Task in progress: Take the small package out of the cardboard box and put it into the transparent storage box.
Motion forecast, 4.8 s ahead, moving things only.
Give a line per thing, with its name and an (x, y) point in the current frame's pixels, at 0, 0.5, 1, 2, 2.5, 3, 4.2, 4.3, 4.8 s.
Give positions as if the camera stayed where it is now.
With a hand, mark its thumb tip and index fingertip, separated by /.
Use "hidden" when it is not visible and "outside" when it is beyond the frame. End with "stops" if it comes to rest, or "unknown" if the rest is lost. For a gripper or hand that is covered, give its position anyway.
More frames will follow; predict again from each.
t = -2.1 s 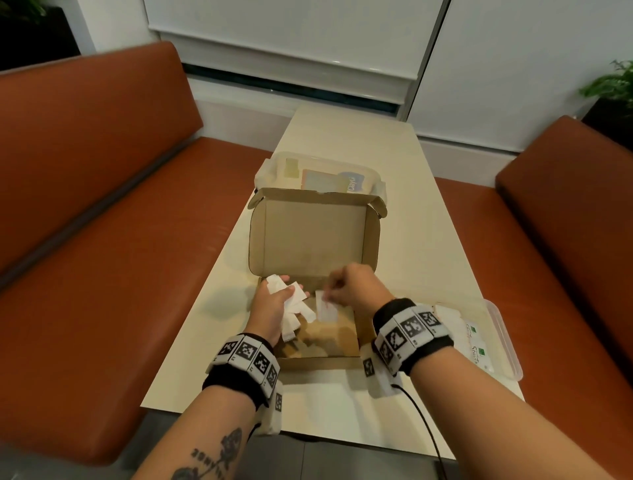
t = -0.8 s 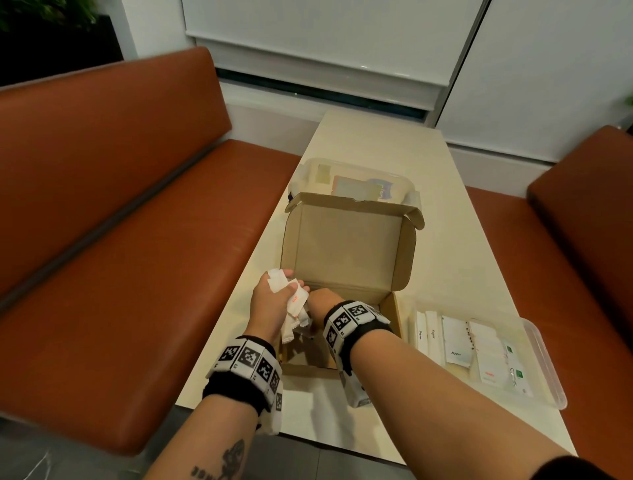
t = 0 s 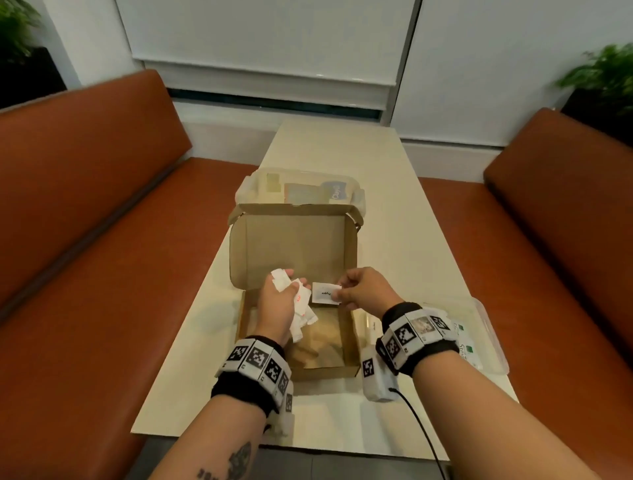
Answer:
bunch of white packets: (298, 303) (400, 309) (415, 324) (384, 319) (385, 320) (403, 321) stops
small white packet with dark print: (325, 293) (441, 305) (441, 307) hidden hidden hidden hidden hidden hidden
small white sachet: hidden hidden hidden hidden hidden (422, 304) (440, 336) stops
left hand: (294, 285)/(293, 273) (401, 294)/(401, 283) (423, 317)/(433, 304) (384, 302)/(380, 284) (385, 304)/(382, 287) (401, 302)/(401, 292) (410, 298)/(407, 292) stops
right hand: (333, 297)/(339, 293) (449, 305)/(446, 301) (440, 312)/(444, 298) (412, 329)/(416, 331) (406, 307)/(410, 310) (434, 296)/(441, 297) (442, 356)/(454, 347) stops

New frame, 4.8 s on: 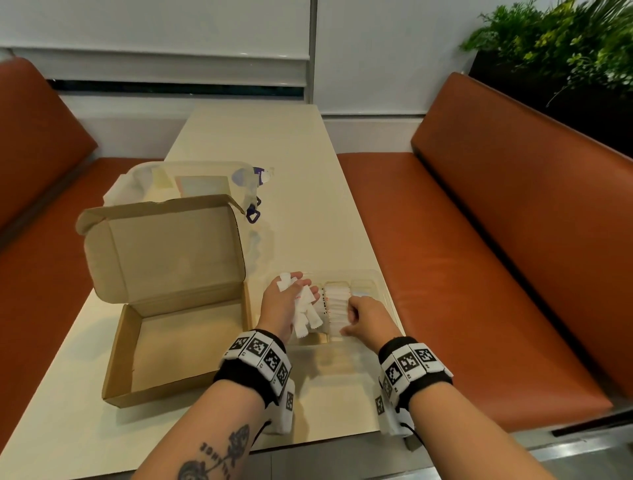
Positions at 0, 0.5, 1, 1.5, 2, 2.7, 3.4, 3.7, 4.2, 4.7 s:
bunch of white packets: (304, 306) (299, 309) (292, 313) (293, 310) (294, 311) (294, 313) (301, 311) (302, 310) (303, 300) (297, 315)
small white sachet: hidden hidden (294, 300) (322, 294) (322, 293) (335, 315) hidden hidden hidden hidden
small white sachet: hidden hidden hidden hidden hidden hidden (302, 300) (311, 294) (330, 293) (337, 292)
left hand: (305, 282)/(303, 276) (298, 284)/(298, 278) (288, 288)/(292, 280) (303, 278)/(304, 281) (295, 279)/(296, 282) (288, 283)/(292, 284) (296, 281)/(304, 275) (292, 281)/(302, 277) (321, 282)/(317, 283) (300, 278)/(300, 280)
right hand: (342, 333)/(352, 321) (324, 297)/(333, 304) (301, 299)/(303, 297) (322, 276)/(320, 267) (325, 292)/(328, 291) (347, 329)/(348, 321) (309, 296)/(308, 297) (316, 280)/(315, 284) (323, 276)/(325, 278) (339, 287)/(346, 290)

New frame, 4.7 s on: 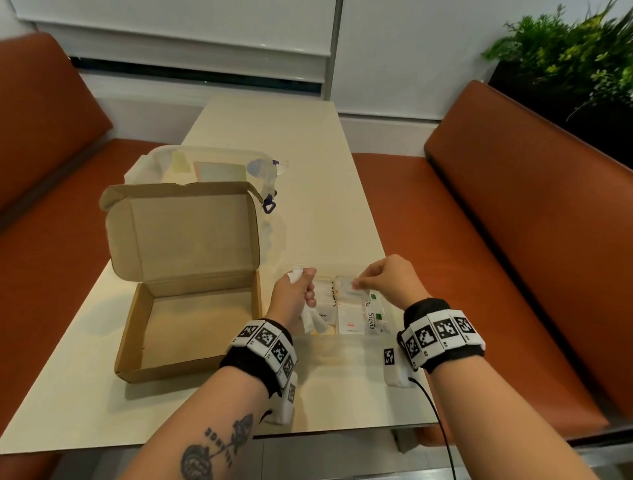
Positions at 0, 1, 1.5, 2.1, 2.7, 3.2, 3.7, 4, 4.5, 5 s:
bunch of white packets: (308, 307) (311, 305) (305, 295) (291, 294) (297, 276) (308, 272) (302, 265) (268, 266) (266, 267) (281, 286)
small white sachet: (349, 287) (346, 310) hidden hidden hidden hidden hidden hidden hidden hidden
white stick packet: hidden hidden (314, 291) (317, 284) (321, 291) (320, 280) (322, 286) (308, 294) (290, 302) hidden
left hand: (313, 271)/(313, 273) (311, 270)/(317, 272) (299, 262)/(309, 262) (309, 273)/(308, 278) (323, 263)/(316, 258) (321, 274)/(326, 275) (318, 261)/(317, 266) (279, 263)/(282, 266) (277, 264)/(281, 270) (273, 254)/(287, 256)
right hand: (352, 282)/(358, 286) (353, 328)/(358, 320) (319, 294)/(320, 298) (325, 287)/(324, 283) (325, 277)/(326, 280) (334, 278)/(342, 245) (325, 284)/(325, 281) (311, 287)/(314, 283) (296, 301)/(295, 284) (292, 270)/(291, 279)

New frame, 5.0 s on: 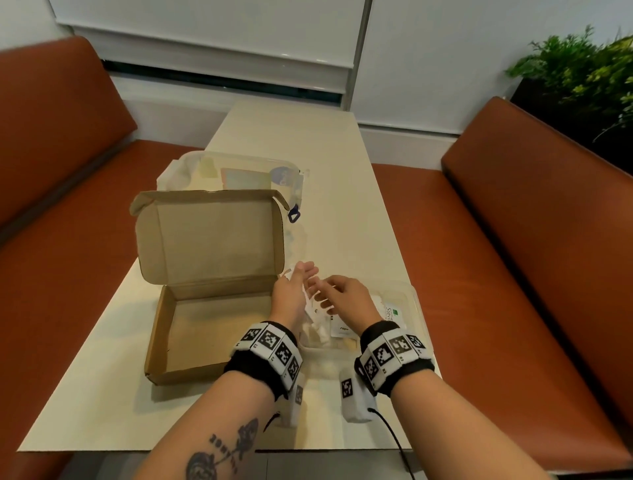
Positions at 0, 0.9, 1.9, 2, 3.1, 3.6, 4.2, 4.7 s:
bunch of white packets: (305, 297) (317, 283) hidden hidden hidden hidden hidden hidden
white stick packet: hidden (359, 261) (335, 306) (328, 306) hidden hidden hidden hidden
white stick packet: hidden hidden hidden hidden (311, 299) (331, 281) (334, 283) (328, 305)
left hand: (298, 264)/(311, 267) (346, 275)/(344, 277) (299, 263)/(313, 268) (286, 263)/(304, 269) (291, 250)/(313, 247) (336, 267)/(336, 265) (322, 273)/(327, 271) (290, 295)/(296, 288)
right hand: (318, 282)/(315, 291) (349, 282)/(357, 271) (341, 295)/(341, 300) (329, 302)/(331, 306) (313, 306)/(316, 300) (327, 286)/(328, 282) (342, 282)/(354, 281) (339, 309)/(349, 309)

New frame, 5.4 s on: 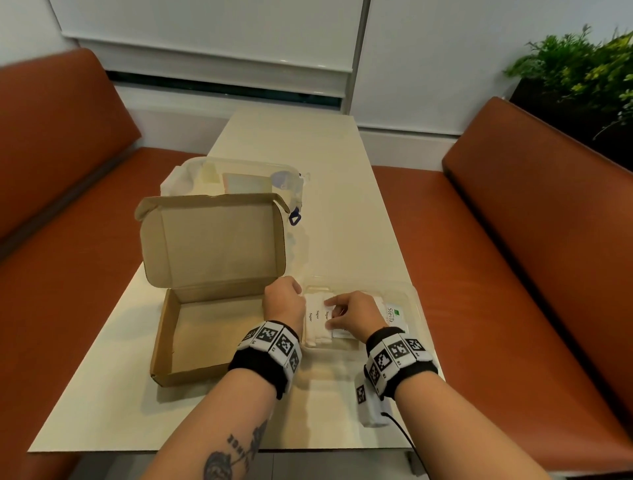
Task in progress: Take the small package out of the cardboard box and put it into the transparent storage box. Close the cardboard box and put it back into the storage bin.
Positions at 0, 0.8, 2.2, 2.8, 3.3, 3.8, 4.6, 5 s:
brown cardboard box: (216, 287) (216, 287) (193, 300) (187, 314) (191, 318) (188, 313) (169, 233) (203, 154)
left hand: (293, 298)/(299, 293) (244, 248)/(244, 262) (77, 237)/(146, 253) (133, 312)/(128, 279) (141, 314)/(135, 335) (137, 318)/(133, 329) (110, 234)/(98, 251) (151, 154)/(141, 156)
right hand: (326, 327)/(325, 304) (302, 263)/(303, 262) (288, 216)/(254, 235) (242, 295)/(250, 289) (244, 306)/(261, 292) (244, 305)/(249, 304) (236, 241)/(245, 247) (264, 166)/(284, 150)

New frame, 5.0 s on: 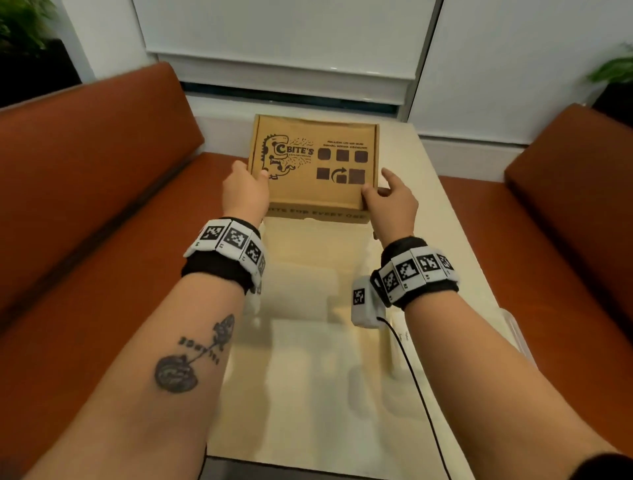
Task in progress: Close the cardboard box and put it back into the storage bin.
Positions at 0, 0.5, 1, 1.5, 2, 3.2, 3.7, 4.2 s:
brown cardboard box: (315, 168) (324, 186) (320, 195) (320, 201) stops
shallow transparent storage box with packets: (465, 351) (465, 351) (465, 351) (465, 351) (465, 351) (449, 347) (403, 335) (354, 330)
left hand: (260, 167)/(248, 168) (281, 184)/(274, 171) (286, 196)/(279, 190) (309, 202)/(308, 199) (308, 201)/(306, 207) (385, 297)/(384, 302) (339, 288)/(337, 291) (290, 284)/(290, 287)
right hand: (369, 181)/(387, 164) (369, 191)/(377, 173) (359, 197)/(363, 185) (339, 208)/(339, 206) (341, 208)/(339, 213) (529, 328)/(527, 327) (471, 323)/(468, 327) (421, 317)/(418, 320)

